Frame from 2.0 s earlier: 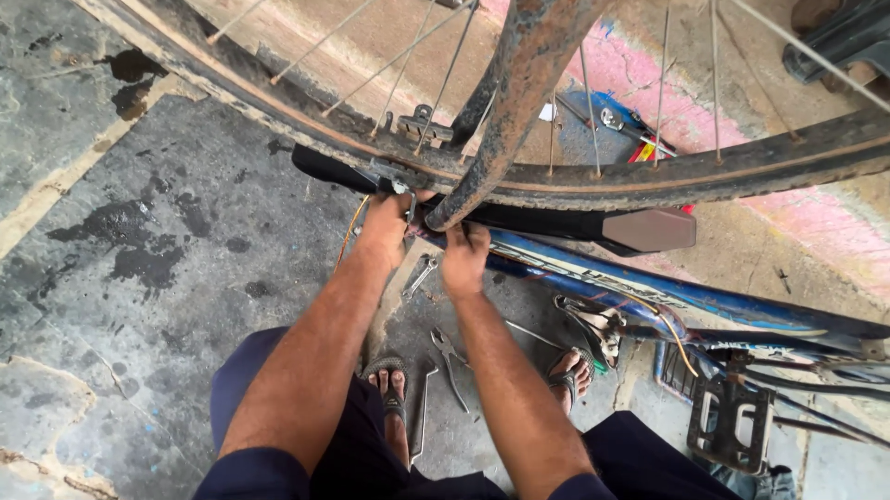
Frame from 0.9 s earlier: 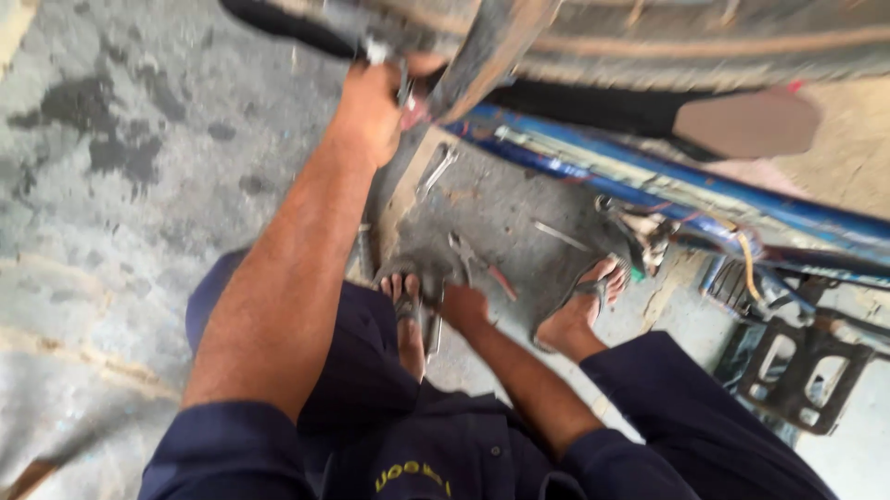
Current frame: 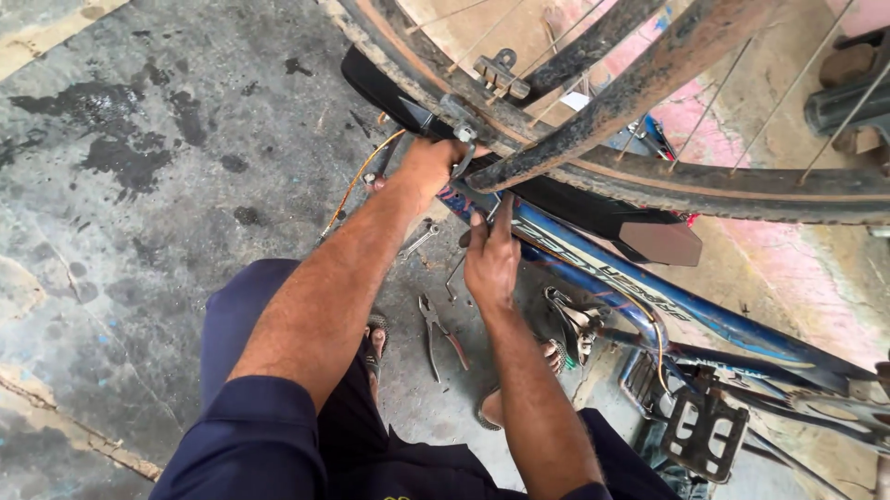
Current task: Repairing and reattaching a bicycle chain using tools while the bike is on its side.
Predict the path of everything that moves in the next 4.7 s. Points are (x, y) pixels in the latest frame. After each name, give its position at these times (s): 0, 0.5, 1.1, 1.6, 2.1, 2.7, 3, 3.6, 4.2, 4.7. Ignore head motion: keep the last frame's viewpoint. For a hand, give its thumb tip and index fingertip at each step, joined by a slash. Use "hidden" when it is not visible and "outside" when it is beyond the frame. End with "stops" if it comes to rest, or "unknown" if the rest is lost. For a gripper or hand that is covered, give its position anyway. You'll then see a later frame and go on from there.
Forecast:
L-shaped socket wrench: (462, 261) (481, 259) (478, 262) (479, 262) (475, 263) (471, 259) (469, 258) (471, 260) (475, 254) (477, 248)
black bicycle mudguard: (556, 199) (563, 201) (555, 197) (548, 200) (542, 202) (542, 203) (545, 200) (537, 202) (538, 203) (542, 197)
right hand: (477, 216)/(511, 188) (495, 200)/(487, 189) (493, 203)/(490, 187) (491, 210)/(495, 192) (486, 209)/(495, 190) (476, 209)/(499, 196) (476, 211)/(485, 187) (484, 206)/(487, 191) (481, 209)/(491, 195) (483, 204)/(480, 190)

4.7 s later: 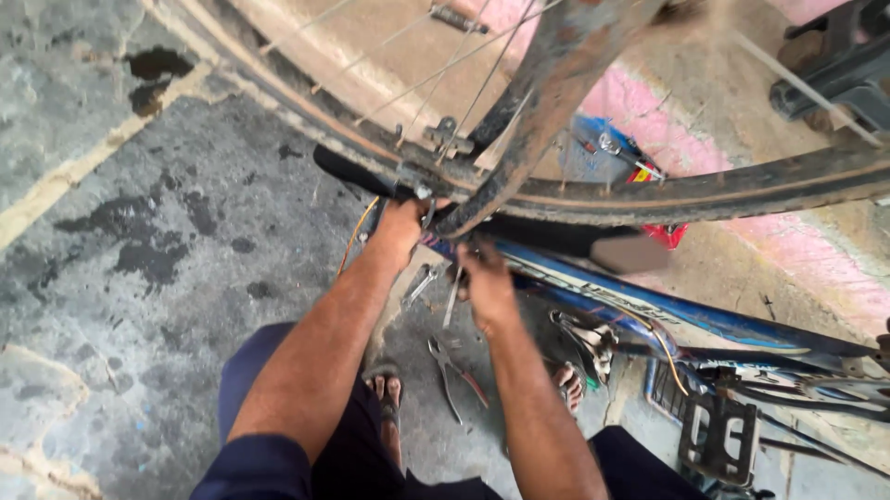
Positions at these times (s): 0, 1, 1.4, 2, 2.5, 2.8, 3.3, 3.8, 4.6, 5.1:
L-shaped socket wrench: (453, 292) (449, 277) (452, 288) (459, 296) (452, 294) (448, 293) (410, 367) (378, 429) stops
small silver spanner: (420, 286) (420, 286) (420, 286) (420, 286) (420, 286) (420, 286) (420, 286) (420, 286) (420, 286) (472, 213)
bicycle front wheel with fork: (549, 97) (550, 93) (544, 97) (548, 102) (549, 107) (550, 115) (538, 143) (490, 108) (531, 82) (532, 71)
black bicycle mudguard: (521, 231) (530, 202) stops
left hand: (440, 202)/(444, 200) (451, 179)/(471, 110) (452, 180)/(468, 109) (451, 185)/(467, 111) (452, 189)/(465, 115) (448, 188)/(465, 118) (512, 229)/(471, 115) (520, 222)/(472, 153) (562, 190)/(527, 67) (552, 190)/(527, 64)
right hand: (463, 247)/(460, 234) (466, 234)/(471, 226) (470, 233)/(462, 226) (472, 236)/(469, 233) (464, 243)/(479, 228) (461, 244)/(467, 230) (434, 318)/(443, 304) (431, 295)/(427, 274) (424, 297)/(434, 293) (459, 220)/(487, 195)

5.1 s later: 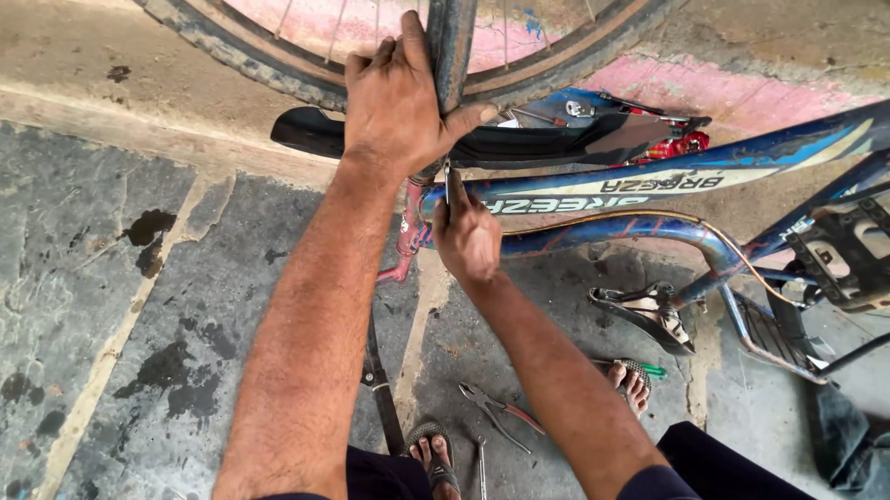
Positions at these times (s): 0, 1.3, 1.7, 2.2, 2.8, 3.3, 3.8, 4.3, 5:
small silver spanner: (448, 186) (433, 195) (432, 194) (432, 193) (430, 191) (434, 198) (442, 199) (418, 200) (449, 200)
bicycle front wheel with fork: (431, 35) (447, 38) (450, 30) (453, 31) (456, 39) (455, 39) (453, 38) (484, 22) (493, 22)
left hand: (494, 112)/(406, 15) (484, 106)/(405, 24) (481, 105)/(404, 25) (483, 109)/(406, 29) (472, 111)/(405, 36) (472, 108)/(403, 35) (467, 113)/(397, 38) (480, 110)/(407, 35) (481, 115)/(423, 37)
right hand: (442, 200)/(454, 164) (436, 207)/(450, 176) (435, 206)/(452, 171) (439, 211)/(450, 183) (444, 215)/(451, 192) (437, 211)/(453, 178) (453, 217)/(459, 201) (426, 211)/(451, 179) (464, 216)/(475, 190)

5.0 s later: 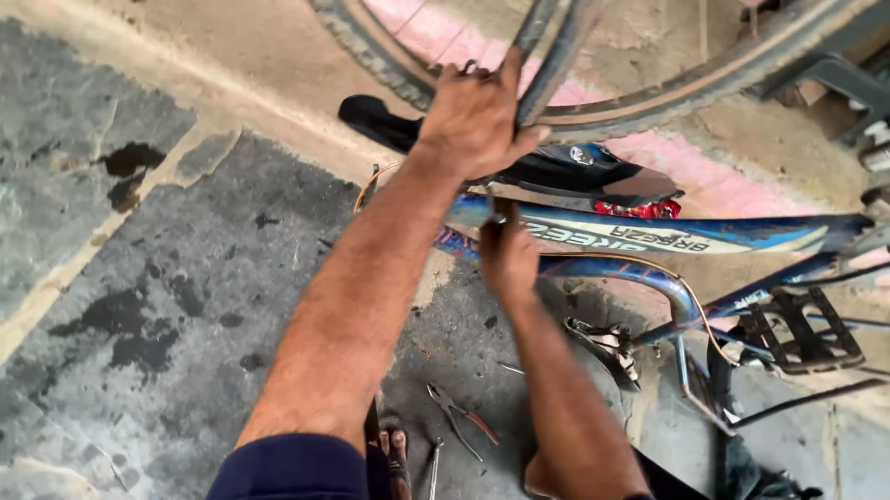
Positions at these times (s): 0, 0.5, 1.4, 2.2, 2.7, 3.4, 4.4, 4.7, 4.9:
small silver spanner: (491, 204) (478, 211) (461, 215) (431, 359) (431, 359) (431, 359) (431, 359) hidden hidden
bicycle front wheel with fork: (577, 49) (514, 55) (460, 21) (469, 54) (458, 79) stops
black bicycle mudguard: (535, 169) (535, 169) (535, 169) (535, 169) (526, 223) (530, 222) (734, 207) stops
left hand: (545, 133)/(511, 43) (537, 145)/(503, 61) (522, 167)/(495, 83) (516, 196)/(475, 123) (409, 205)/(405, 207) (400, 209)/(397, 213) (788, 261)/(771, 239) (813, 322)/(793, 291) (806, 333)/(797, 296)
right hand: (487, 221)/(503, 199) (455, 223)/(490, 193) (435, 239)/(479, 220) (458, 297)/(466, 280) (541, 221)/(524, 226) (532, 221)/(530, 222) (880, 453)/(875, 434) (883, 429)/outside (887, 415)/outside

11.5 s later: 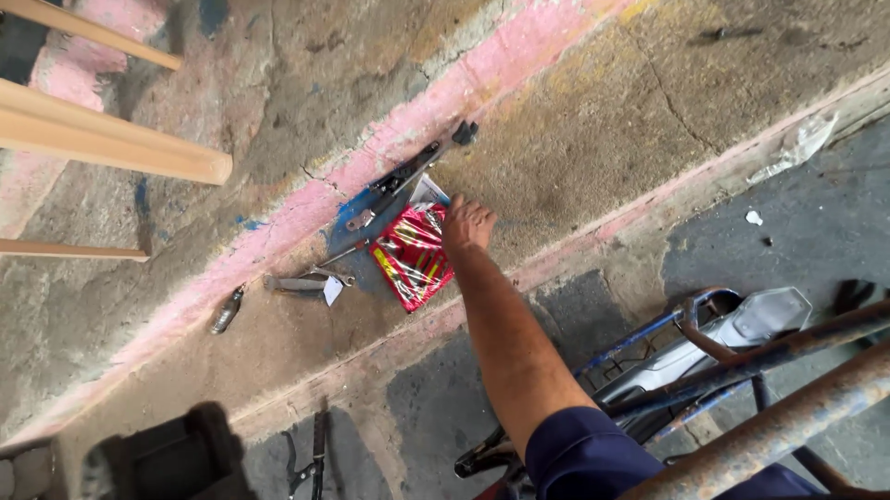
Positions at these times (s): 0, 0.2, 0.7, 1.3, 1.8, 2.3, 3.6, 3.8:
red plastic packet: (414, 256) (409, 251) (430, 247) (358, 364) (430, 363) stops
white and blue parts packet: (428, 192) (439, 194) (474, 208) (404, 386) outside outside outside outside
right hand: (456, 218)/(462, 203) (447, 216)/(464, 219) (454, 228)/(468, 241) (428, 434)/(458, 407) outside outside outside outside

